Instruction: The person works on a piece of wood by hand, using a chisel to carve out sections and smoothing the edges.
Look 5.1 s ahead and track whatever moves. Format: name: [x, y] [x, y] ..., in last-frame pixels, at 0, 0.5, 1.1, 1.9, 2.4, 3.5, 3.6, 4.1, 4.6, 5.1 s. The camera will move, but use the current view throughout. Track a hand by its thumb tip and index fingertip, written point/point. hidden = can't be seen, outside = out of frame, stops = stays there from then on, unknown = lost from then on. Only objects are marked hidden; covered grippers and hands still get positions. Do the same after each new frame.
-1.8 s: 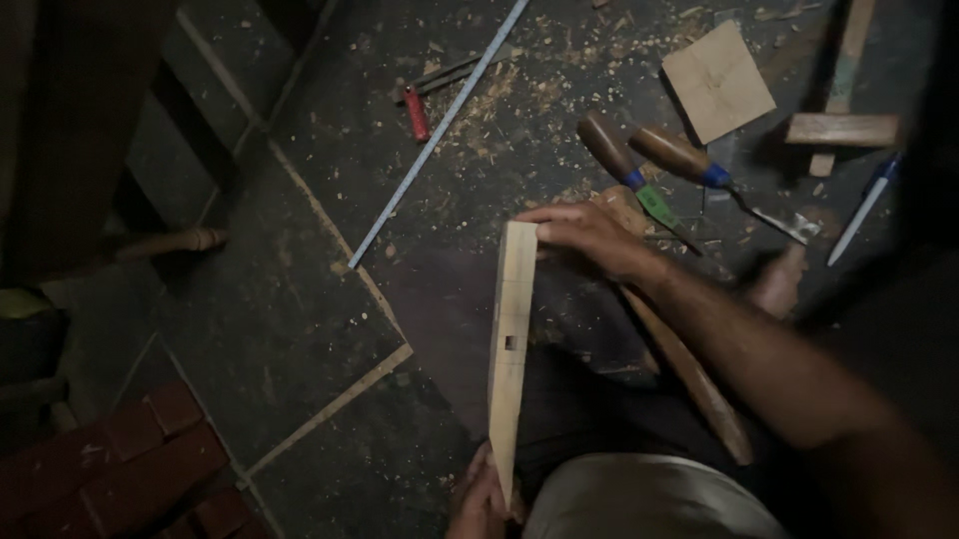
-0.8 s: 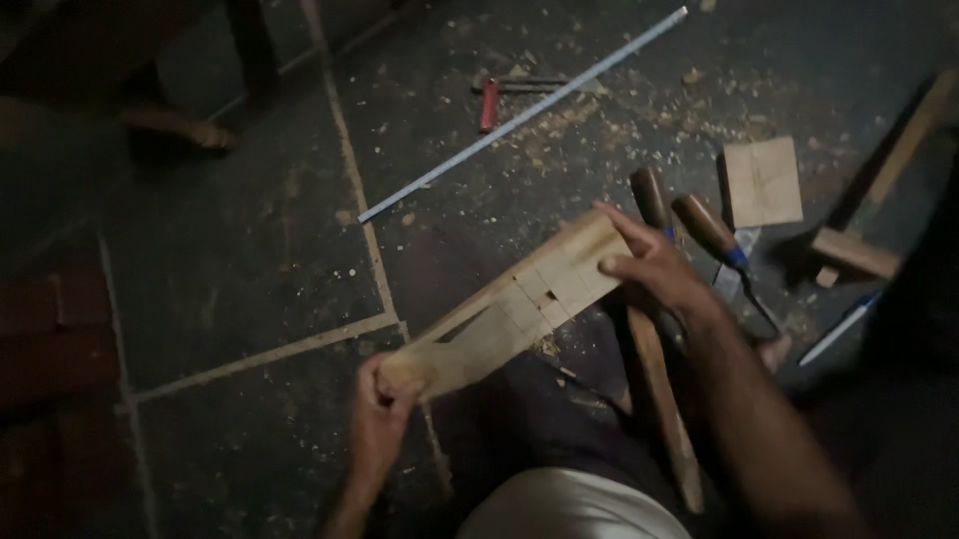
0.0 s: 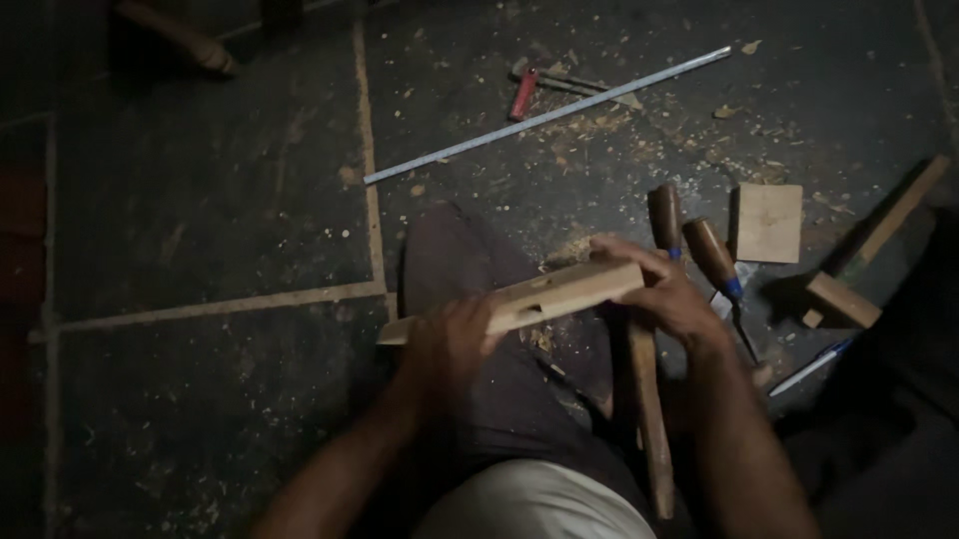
pale wooden plank with square mortise: [512, 305] [529, 288] [533, 283] [537, 298] [543, 283] [546, 283] [540, 284] [516, 307] [529, 300] [511, 278]
left hand: [503, 341]/[494, 294] [493, 321]/[486, 293] [504, 325]/[487, 291] [509, 327]/[499, 300] [511, 329]/[488, 297] [520, 327]/[500, 296] [507, 327]/[488, 297] [469, 331]/[474, 311] [486, 331]/[487, 309] [483, 317]/[470, 296]
right hand: [613, 294]/[603, 249] [561, 323]/[551, 315] [556, 309]/[551, 304] [558, 306]/[555, 287] [558, 294]/[541, 301] [560, 293]/[555, 290] [557, 293]/[555, 288] [651, 252]/[653, 236] [533, 360]/[532, 328] [557, 340]/[547, 335]

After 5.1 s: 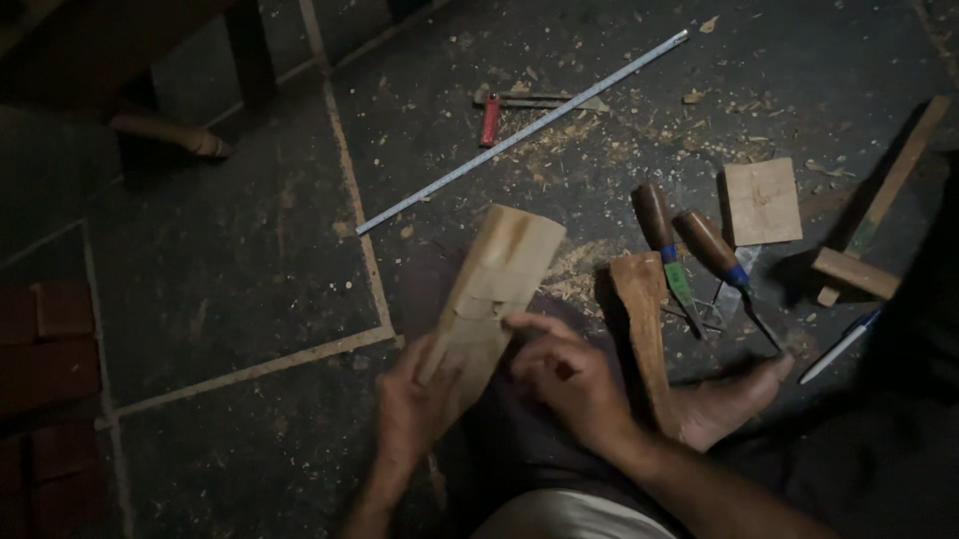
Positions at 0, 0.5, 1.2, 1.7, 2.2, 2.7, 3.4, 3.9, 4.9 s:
pale wooden plank with square mortise: [482, 317] [493, 323] [495, 320] [477, 313] [495, 328] [491, 343] [482, 323] [459, 341] [472, 343]
left hand: [458, 361]/[445, 340] [465, 363]/[451, 335] [467, 357]/[452, 333] [450, 356]/[438, 332] [451, 353]/[467, 337] [443, 348]/[470, 344] [465, 356]/[439, 335] [463, 368]/[436, 338] [434, 349]/[431, 327]
right hand: [530, 377]/[518, 374] [502, 401]/[504, 396] [516, 365]/[514, 365] [546, 348]/[549, 358] [547, 357]/[533, 335] [539, 382]/[540, 375] [517, 393]/[533, 382] [509, 394]/[512, 381] [555, 309]/[555, 276]

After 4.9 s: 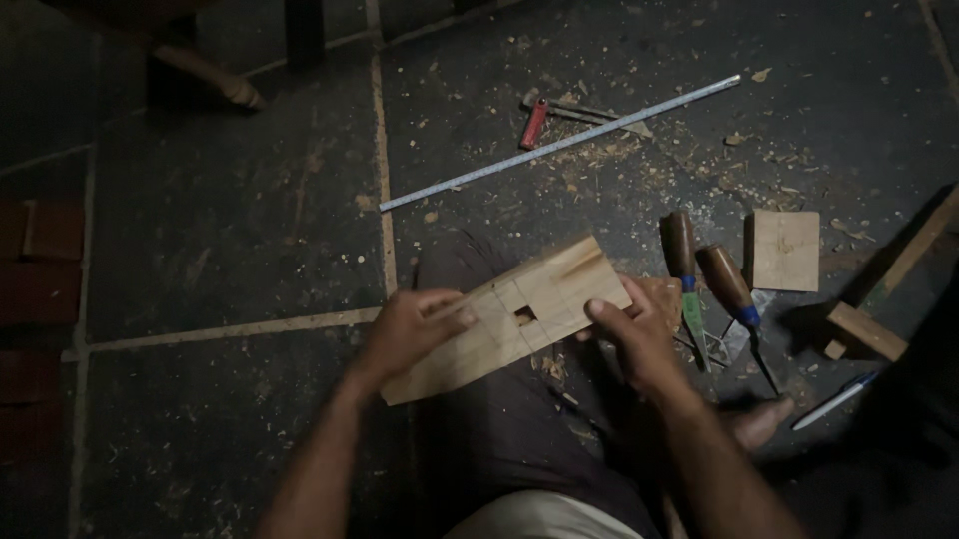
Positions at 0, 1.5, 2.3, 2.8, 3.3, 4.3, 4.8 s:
pale wooden plank with square mortise: [503, 323] [508, 331] [537, 268] [574, 181] [561, 194] [569, 203] [560, 205]
wide chisel with wooden handle and blue collar: [748, 317] [748, 317] [748, 317] [748, 317] [748, 317] [759, 296] [804, 295]
left hand: [470, 321]/[464, 302] [465, 347]/[442, 289] [514, 290]/[507, 255] [566, 198]/[562, 165] [551, 202]/[556, 182] [559, 209]/[568, 192] [551, 216]/[564, 201]
right hand: [592, 303]/[592, 275] [604, 305]/[602, 263] [662, 277]/[664, 240] [750, 307]/[743, 294] [724, 307]/[718, 303] [737, 304]/[762, 280] [780, 295]/[805, 283]

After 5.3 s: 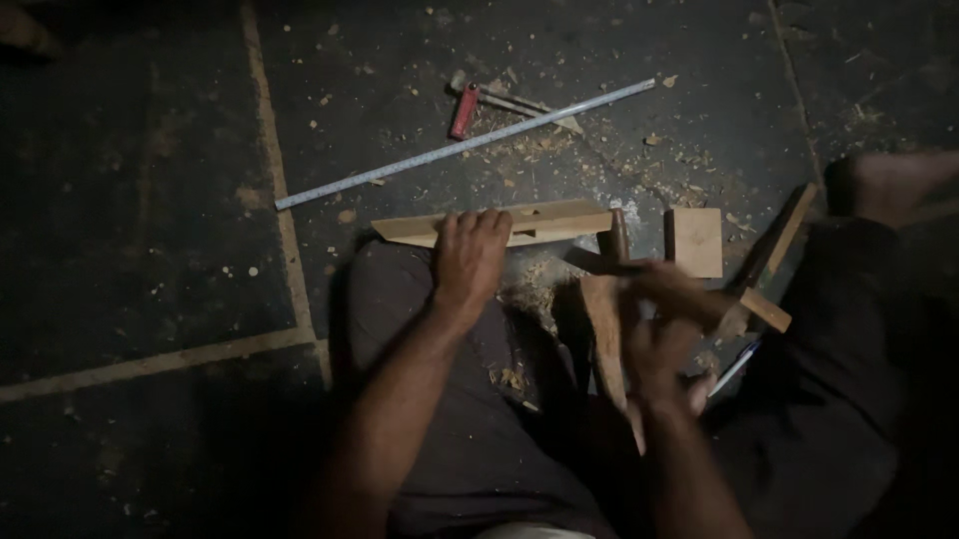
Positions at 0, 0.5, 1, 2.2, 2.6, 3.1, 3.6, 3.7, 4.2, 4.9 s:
wide chisel with wooden handle and blue collar: [641, 277] [705, 257] [691, 252] stops
narrow chisel with green band and wooden handle: [617, 265] [617, 265] [634, 265] [577, 254] [552, 252] [530, 236] [545, 257] [526, 240] [590, 248] [515, 263]
right hand: [627, 281]/[642, 271] [700, 242]/[717, 235] [628, 263]/[641, 244] [578, 269]/[606, 249] [548, 265]/[556, 252] [559, 255]/[539, 251] [535, 254]/[537, 258] [529, 265]/[541, 259] [600, 256]/[621, 245] [515, 267]/[518, 248]

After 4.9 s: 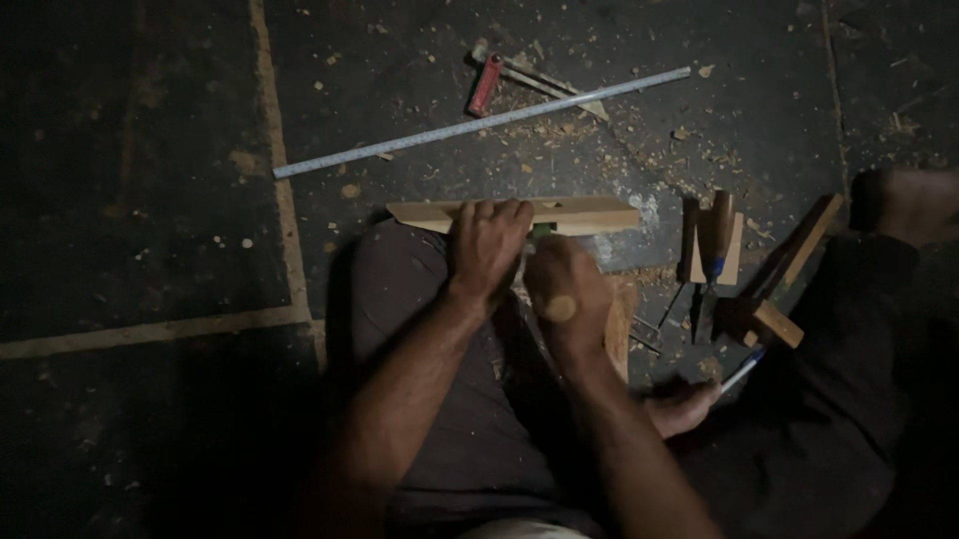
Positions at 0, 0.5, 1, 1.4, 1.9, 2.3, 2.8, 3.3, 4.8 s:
pale wooden plank with square mortise: [515, 217] [520, 220] [535, 228] [538, 230] [539, 229] [558, 243] [560, 245] [568, 225] [533, 283]
narrow chisel with green band and wooden handle: [548, 262] [585, 253] [751, 310] [664, 308] [665, 308] [742, 305] stops
left hand: [515, 219]/[520, 210] [515, 225]/[525, 211] [521, 232]/[534, 216] [523, 234]/[540, 217] [525, 235]/[540, 215] [536, 259]/[555, 226] [539, 262]/[565, 245] [542, 284]/[542, 269] [549, 322]/[547, 290]
right hand: [544, 264]/[550, 245] [581, 243]/[581, 236] [745, 286]/[729, 287] [646, 307]/[659, 286] [659, 301]/[678, 280] [690, 309]/[666, 278] [671, 326]/[649, 295] [646, 355]/[654, 289] [584, 326]/[600, 310]

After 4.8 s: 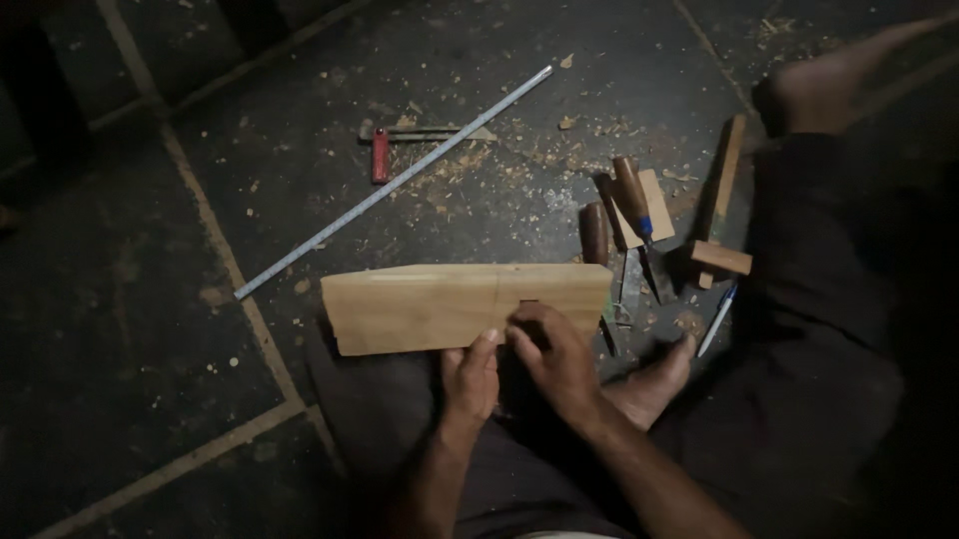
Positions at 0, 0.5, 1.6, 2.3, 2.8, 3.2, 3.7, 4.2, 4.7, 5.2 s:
pale wooden plank with square mortise: [465, 307] [467, 302] [468, 297] [483, 298] [477, 297] [478, 298] [474, 299] [477, 294] stops
left hand: [490, 336]/[481, 308] [488, 334]/[482, 310] [485, 333]/[485, 312] [500, 334]/[503, 316] [487, 336]/[486, 312] [492, 336]/[494, 320] [471, 327]/[478, 300] [481, 333]/[483, 303] [486, 326]/[488, 319] [488, 331]/[489, 331]
right hand: [514, 330]/[522, 310] [512, 347]/[518, 337] [502, 366]/[503, 350] [549, 335]/[555, 328] [507, 377]/[512, 362] [512, 373]/[512, 355] [590, 334]/[588, 320] [506, 382]/[520, 369] [509, 378]/[516, 358] [507, 373]/[516, 359]

